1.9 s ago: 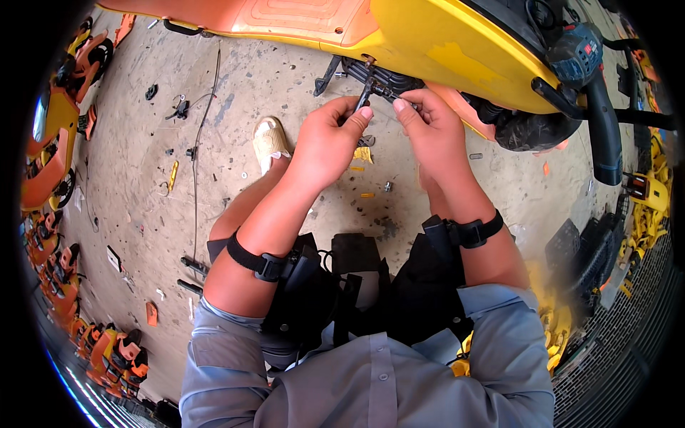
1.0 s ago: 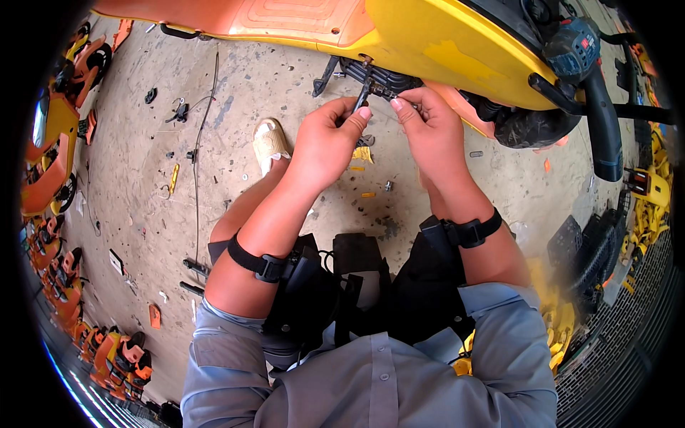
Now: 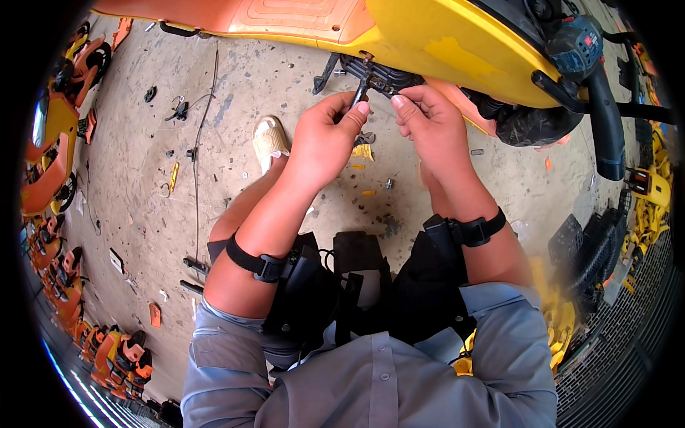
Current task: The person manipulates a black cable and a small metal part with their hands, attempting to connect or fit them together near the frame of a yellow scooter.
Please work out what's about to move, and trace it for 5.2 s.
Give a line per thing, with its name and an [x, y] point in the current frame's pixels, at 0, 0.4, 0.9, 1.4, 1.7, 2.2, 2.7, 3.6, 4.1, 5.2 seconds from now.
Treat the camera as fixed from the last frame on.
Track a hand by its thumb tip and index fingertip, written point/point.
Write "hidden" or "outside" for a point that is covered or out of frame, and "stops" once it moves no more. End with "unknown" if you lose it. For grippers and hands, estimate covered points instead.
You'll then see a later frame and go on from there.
small metal bolt fitting: [385, 91] [395, 85] [402, 84] [401, 85] [401, 85] [405, 83] [410, 82] [399, 89] [393, 90] [401, 94]
left hand: [366, 106]/[367, 107] [365, 103]/[367, 101] [361, 97]/[375, 101] [365, 99]/[382, 107] [368, 101]/[386, 110] [366, 100]/[382, 110] [368, 104]/[377, 105] [370, 104]/[371, 95] [374, 105]/[366, 92] [369, 106]/[359, 86]
right hand: [396, 101]/[396, 102] [407, 94]/[402, 91] [420, 89]/[403, 98] [421, 87]/[400, 107] [417, 88]/[399, 105] [414, 91]/[408, 97] [417, 92]/[417, 90] [410, 95]/[409, 105] [409, 94]/[405, 112] [420, 91]/[415, 118]

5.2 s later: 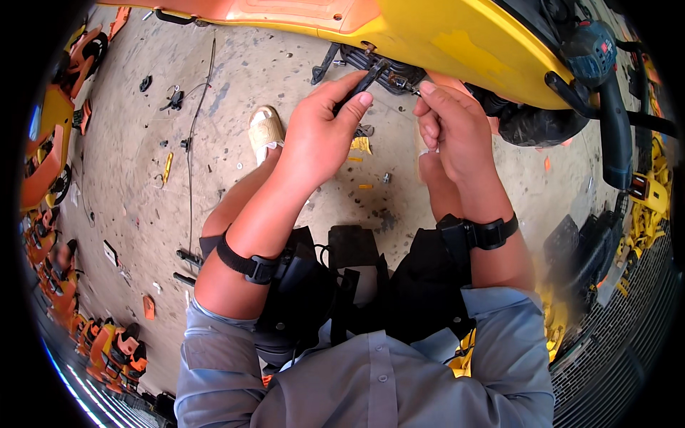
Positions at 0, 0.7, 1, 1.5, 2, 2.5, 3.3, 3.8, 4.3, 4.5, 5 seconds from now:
small metal bolt fitting: [407, 87] [413, 91] [414, 87] [435, 75] [400, 83] [398, 86] [411, 78] [408, 80] [400, 81] stops
left hand: [372, 98]/[362, 77] [372, 106]/[375, 81] [376, 106]/[376, 81] [368, 95]/[363, 79] [370, 94]/[381, 94] [371, 95]/[383, 92] [374, 98]/[369, 81] stops
right hand: [427, 85]/[420, 113] [432, 86]/[427, 114] [439, 81]/[423, 106] [455, 82]/[437, 102] [414, 95]/[414, 107] [411, 96]/[409, 108] [423, 90]/[420, 99] [418, 94]/[418, 94] [415, 90]/[411, 99] [420, 85]/[409, 108] [417, 88]/[407, 102]

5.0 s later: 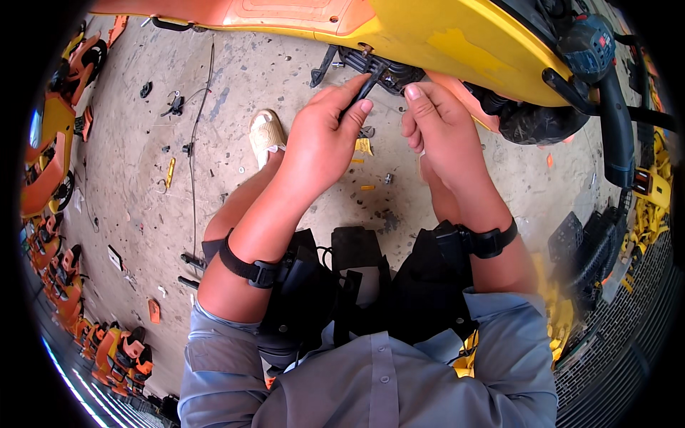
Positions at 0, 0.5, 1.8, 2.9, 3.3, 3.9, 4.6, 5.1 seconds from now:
small metal bolt fitting: [393, 87] [397, 87] [401, 84] [403, 92] [396, 89] [408, 93] stops
right hand: [411, 89]/[403, 104] [413, 92]/[409, 106] [411, 91]/[409, 102] [428, 95]/[413, 123] [416, 87]/[405, 106] [424, 91]/[410, 115] [423, 81]/[413, 99] [432, 75]/[411, 96]

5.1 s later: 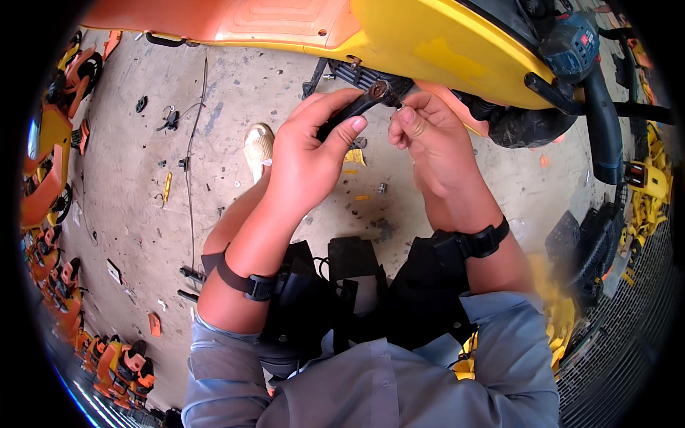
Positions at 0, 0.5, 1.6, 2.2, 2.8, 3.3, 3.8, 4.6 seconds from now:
black metal lever arm: [355, 108] [353, 108] [349, 107] [346, 99] [338, 105] [354, 102] [354, 101] [360, 101]
small metal bolt fitting: [395, 103] [400, 105] [401, 105] [386, 94] [380, 100] [383, 102] [384, 100] [397, 101]
left hand: [363, 122]/[361, 100] [359, 121]/[358, 95] [358, 121]/[355, 94] [348, 114]/[345, 92] [343, 116]/[341, 97] [352, 118]/[352, 107] [355, 114]/[357, 106] [362, 118]/[360, 97]
right hand: [417, 87]/[398, 109] [422, 95]/[403, 116] [421, 109]/[409, 124] [405, 108]/[399, 103] [388, 114]/[383, 104] [394, 111]/[388, 114] [404, 105]/[393, 131] [412, 111]/[405, 130]

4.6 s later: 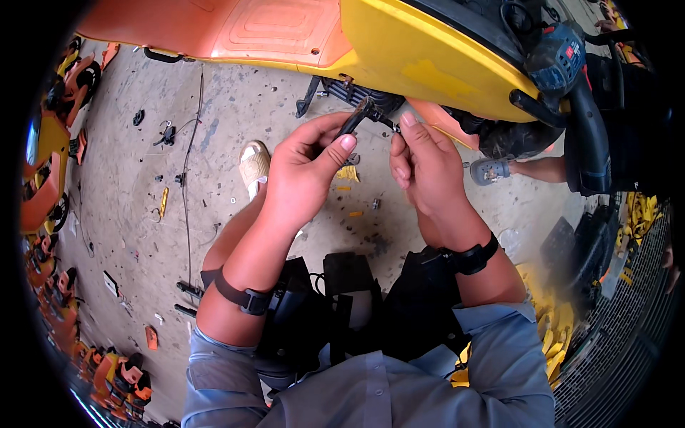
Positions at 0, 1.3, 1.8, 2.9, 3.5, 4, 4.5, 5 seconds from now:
black metal lever arm: [351, 123] [342, 121] [342, 121] [345, 129] [338, 126] [331, 119] [344, 121] [342, 120]
small metal bolt fitting: [386, 122] [376, 117] [375, 118] [381, 123] [371, 122] [357, 120] [378, 127] [379, 124]
left hand: [354, 139]/[352, 118] [346, 134]/[343, 118] [345, 136]/[344, 121] [348, 141]/[346, 126] [343, 137]/[341, 125] [330, 133]/[329, 124] [342, 136]/[340, 124] [341, 134]/[340, 122]
right hand: [401, 132]/[395, 150] [394, 122]/[385, 127] [393, 123]/[382, 135] [395, 120]/[386, 130] [382, 127]/[378, 135] [369, 134]/[367, 128] [390, 124]/[381, 140] [391, 122]/[382, 132]

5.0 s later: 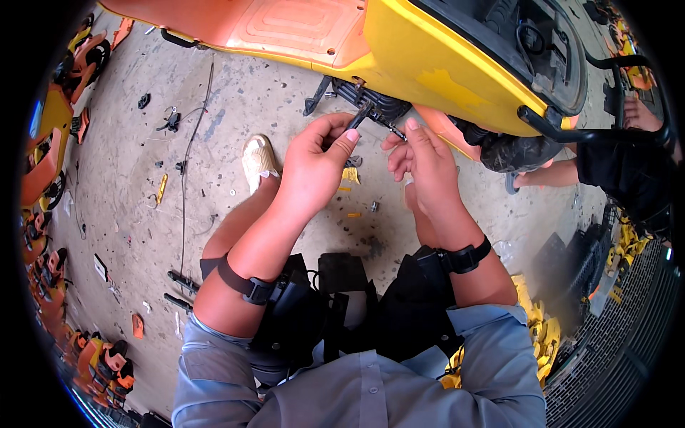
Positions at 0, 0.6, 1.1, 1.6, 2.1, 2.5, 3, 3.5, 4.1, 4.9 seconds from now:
black metal lever arm: [356, 121] [361, 115] [328, 105] [340, 123] [348, 126] [357, 121] [365, 121] [370, 116] [365, 111] [362, 111]
small metal bolt fitting: [391, 127] [393, 116] [376, 106] [385, 119] [393, 130] [395, 123] [395, 121] [396, 120] [388, 112] [394, 112]
left hand: [355, 134]/[353, 123] [362, 123]/[360, 117] [332, 116]/[329, 97] [347, 139]/[341, 111] [356, 136]/[356, 110] [355, 131]/[359, 123] [364, 133]/[363, 121] [367, 128]/[368, 124] [364, 123]/[365, 118] [361, 124]/[361, 106]
right hand: [403, 126]/[392, 135] [408, 113]/[393, 125] [383, 121]/[388, 110] [408, 123]/[398, 143] [410, 136]/[396, 158] [416, 111]/[399, 136] [409, 128]/[398, 149] [403, 128]/[405, 131] [399, 120]/[399, 126] [405, 119]/[393, 132]

